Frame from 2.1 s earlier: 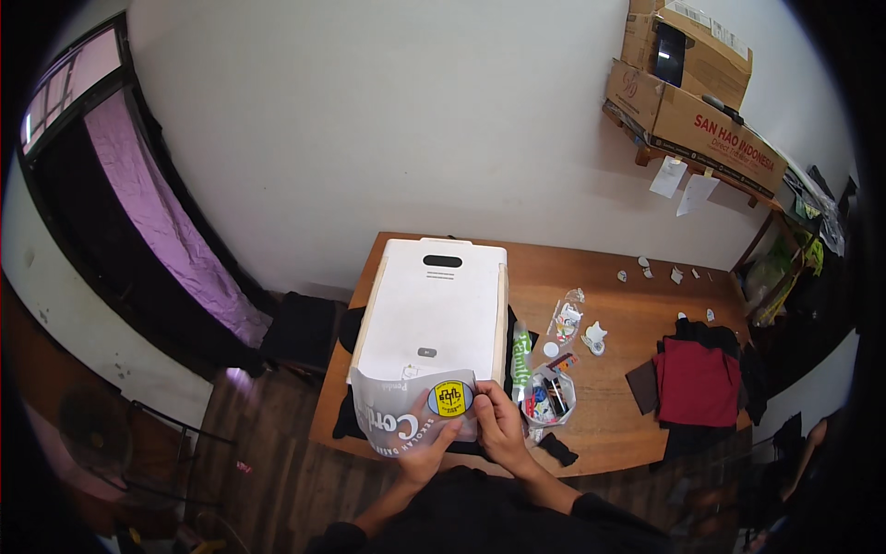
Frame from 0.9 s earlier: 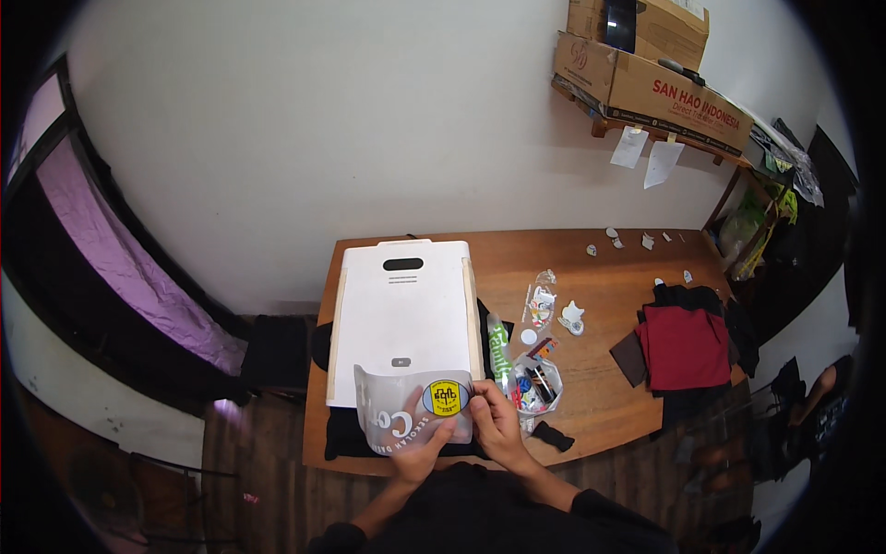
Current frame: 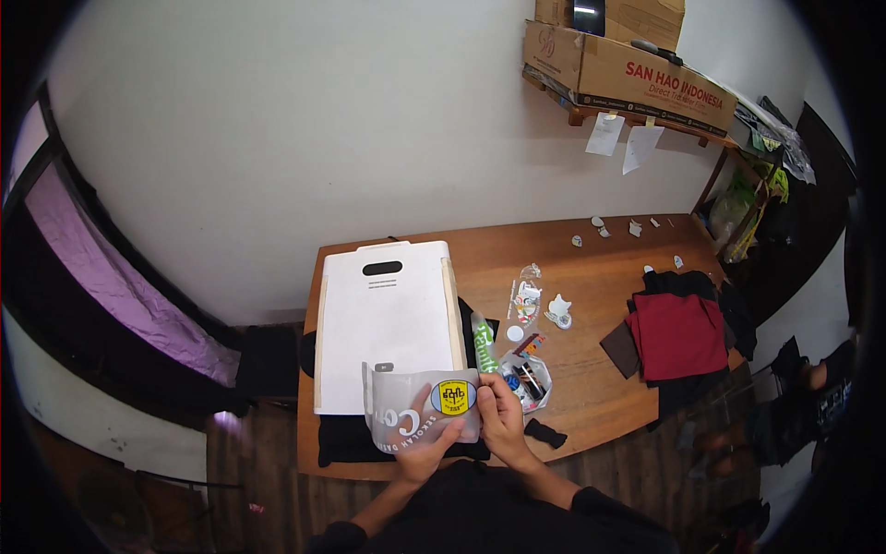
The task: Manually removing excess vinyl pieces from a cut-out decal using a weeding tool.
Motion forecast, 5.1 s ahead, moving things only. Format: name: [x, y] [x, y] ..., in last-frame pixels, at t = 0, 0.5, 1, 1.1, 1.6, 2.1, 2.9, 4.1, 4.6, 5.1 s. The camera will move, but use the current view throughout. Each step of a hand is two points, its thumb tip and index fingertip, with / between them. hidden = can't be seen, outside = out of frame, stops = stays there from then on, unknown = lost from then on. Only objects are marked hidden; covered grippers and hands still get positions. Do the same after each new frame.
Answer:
translucent Cordova decal sheet: [413, 409] [436, 413] [451, 407] [455, 407] [475, 409] [487, 410] [503, 407] stops
small dark weeding snips: [479, 386] [523, 365] [520, 388] [524, 388] [539, 388] [549, 388] [563, 381] [566, 371] [565, 366] [574, 349]
left hand: [454, 420]/[422, 386] [478, 427]/[449, 390] [492, 417]/[458, 386] [494, 418]/[462, 387] [517, 416]/[479, 384] [528, 417]/[489, 386] [545, 409]/[505, 379] [543, 407]/[506, 379] [538, 411]/[501, 382] [546, 412]/[511, 382]
right hand: [474, 389]/[465, 385] [520, 371]/[503, 373] [516, 393]/[507, 387] [521, 393]/[511, 387] [537, 395]/[525, 391] [547, 395]/[534, 391] [561, 390]/[547, 384] [565, 378]/[551, 373] [561, 374]/[549, 368] [575, 352]/[559, 354]

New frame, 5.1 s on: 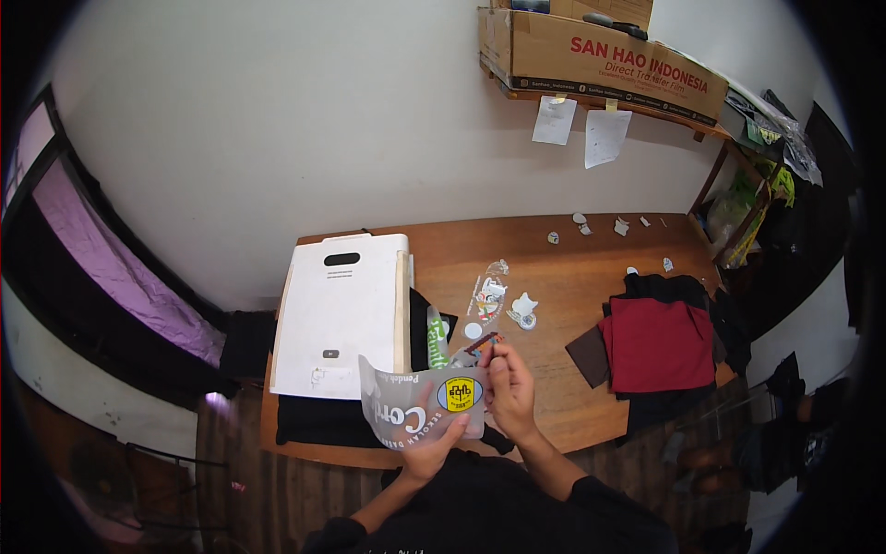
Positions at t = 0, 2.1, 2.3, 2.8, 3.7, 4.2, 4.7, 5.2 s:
translucent Cordova decal sheet: [413, 406] [372, 406] [368, 404] [366, 402] [364, 394] [364, 394] [360, 392] [353, 392]
small dark weeding snips: [493, 355] [440, 401] [437, 401] [435, 399] [430, 391] [430, 386] [427, 379] [478, 378]
left hand: [460, 418]/[426, 380] [414, 422]/[381, 382] [410, 418]/[375, 376] [407, 415]/[373, 373] [404, 408]/[370, 366] [404, 409]/[372, 368] [402, 409]/[374, 368] [386, 412]/[362, 370]
right hand: [491, 358]/[477, 358] [436, 407]/[429, 395] [429, 410]/[424, 399] [426, 406]/[420, 398] [422, 398]/[417, 390] [422, 393]/[417, 384] [421, 382]/[413, 377] [490, 365]/[473, 359]

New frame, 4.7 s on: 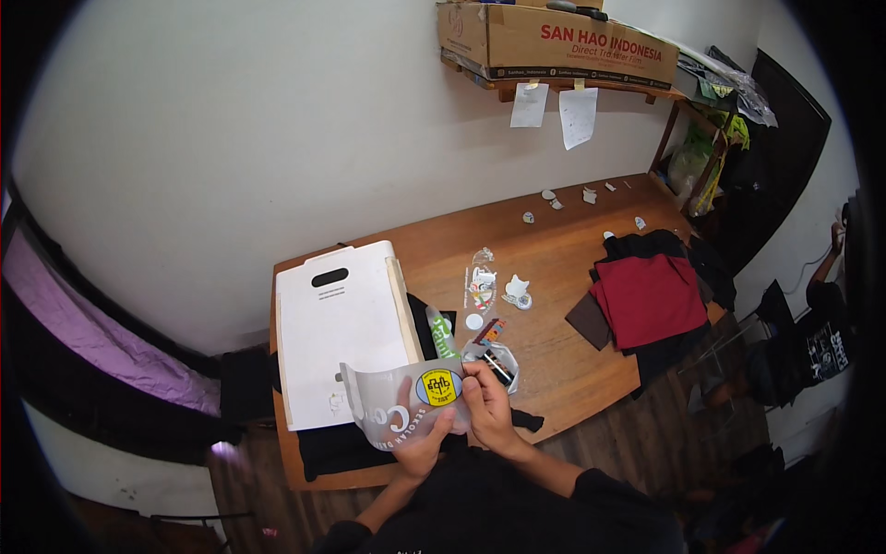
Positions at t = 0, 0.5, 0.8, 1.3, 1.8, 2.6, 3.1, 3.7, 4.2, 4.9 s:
translucent Cordova decal sheet: [399, 406] [388, 408] [375, 398] [413, 395] [479, 389] [451, 386] [431, 385] [417, 385] [424, 389] [432, 390]
small dark weeding snips: [464, 374] [507, 361] [501, 402] [504, 377] [544, 358] [548, 351] [529, 358] [524, 366] [530, 368] [522, 383]
left hand: [444, 410]/[403, 378] [427, 419]/[390, 383] [414, 412]/[380, 375] [456, 399]/[404, 368] [513, 385]/[453, 370] [475, 387]/[414, 370] [449, 394]/[413, 371] [434, 395]/[406, 374] [462, 395]/[440, 375] [471, 399]/[421, 369]
right hand: [461, 378]/[448, 376] [517, 346]/[497, 345] [501, 377]/[497, 371] [500, 365]/[488, 353] [539, 371]/[526, 360] [529, 366]/[527, 362] [510, 370]/[508, 366] [503, 381]/[502, 368] [523, 376]/[508, 365] [523, 382]/[509, 380]

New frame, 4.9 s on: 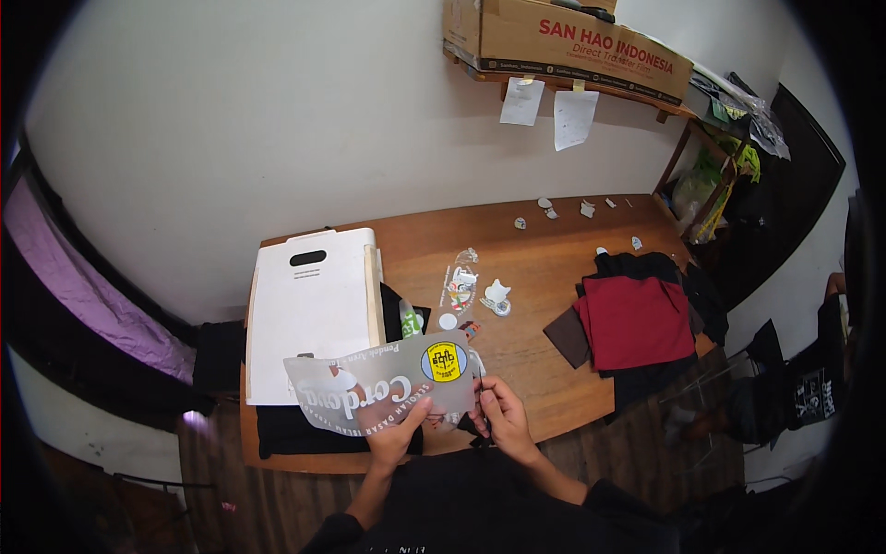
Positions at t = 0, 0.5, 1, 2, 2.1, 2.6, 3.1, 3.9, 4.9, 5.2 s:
translucent Cordova decal sheet: [382, 385] [382, 394] [378, 398] [391, 395] [391, 396] [393, 397] [394, 401] [399, 403] stops
small dark weeding snips: [479, 393] [482, 391] [485, 390] [481, 390] [481, 391] [480, 389] [483, 387] [486, 380] stops
left hand: [420, 401]/[373, 361] [422, 405]/[366, 367] [429, 407]/[378, 367] [431, 413]/[390, 366] [432, 413]/[391, 366] [431, 419]/[398, 373] [433, 425]/[406, 379] stops

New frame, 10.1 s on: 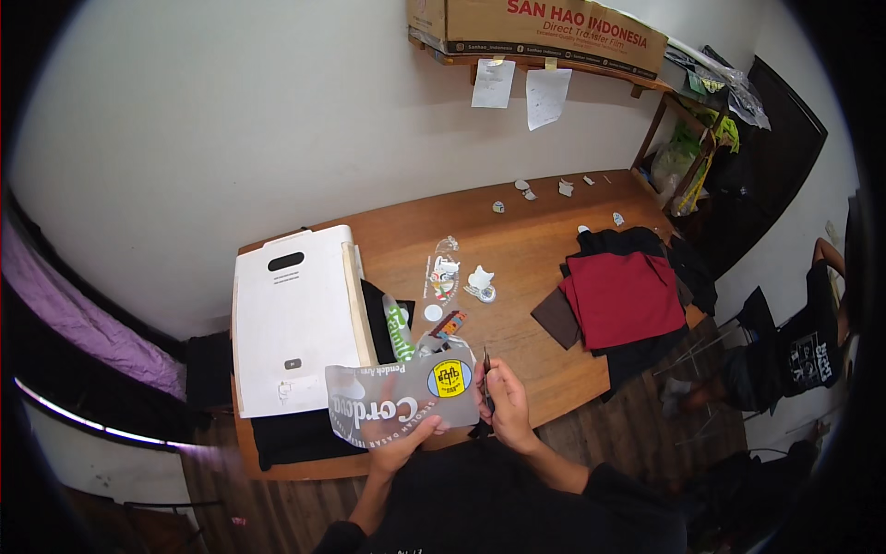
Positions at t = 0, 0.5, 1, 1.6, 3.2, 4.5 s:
small dark weeding snips: [486, 367] [476, 374] [478, 376] [479, 376] [483, 364] [455, 374]
left hand: [430, 419]/[389, 370] [431, 421]/[388, 373] [431, 423]/[388, 373] [430, 424]/[388, 376] [433, 416]/[378, 367] [377, 395]/[368, 378]
right hand: [486, 370]/[470, 375] [472, 380]/[457, 380] [474, 380]/[460, 381] [474, 379]/[459, 380] [469, 374]/[463, 368] [434, 385]/[434, 376]

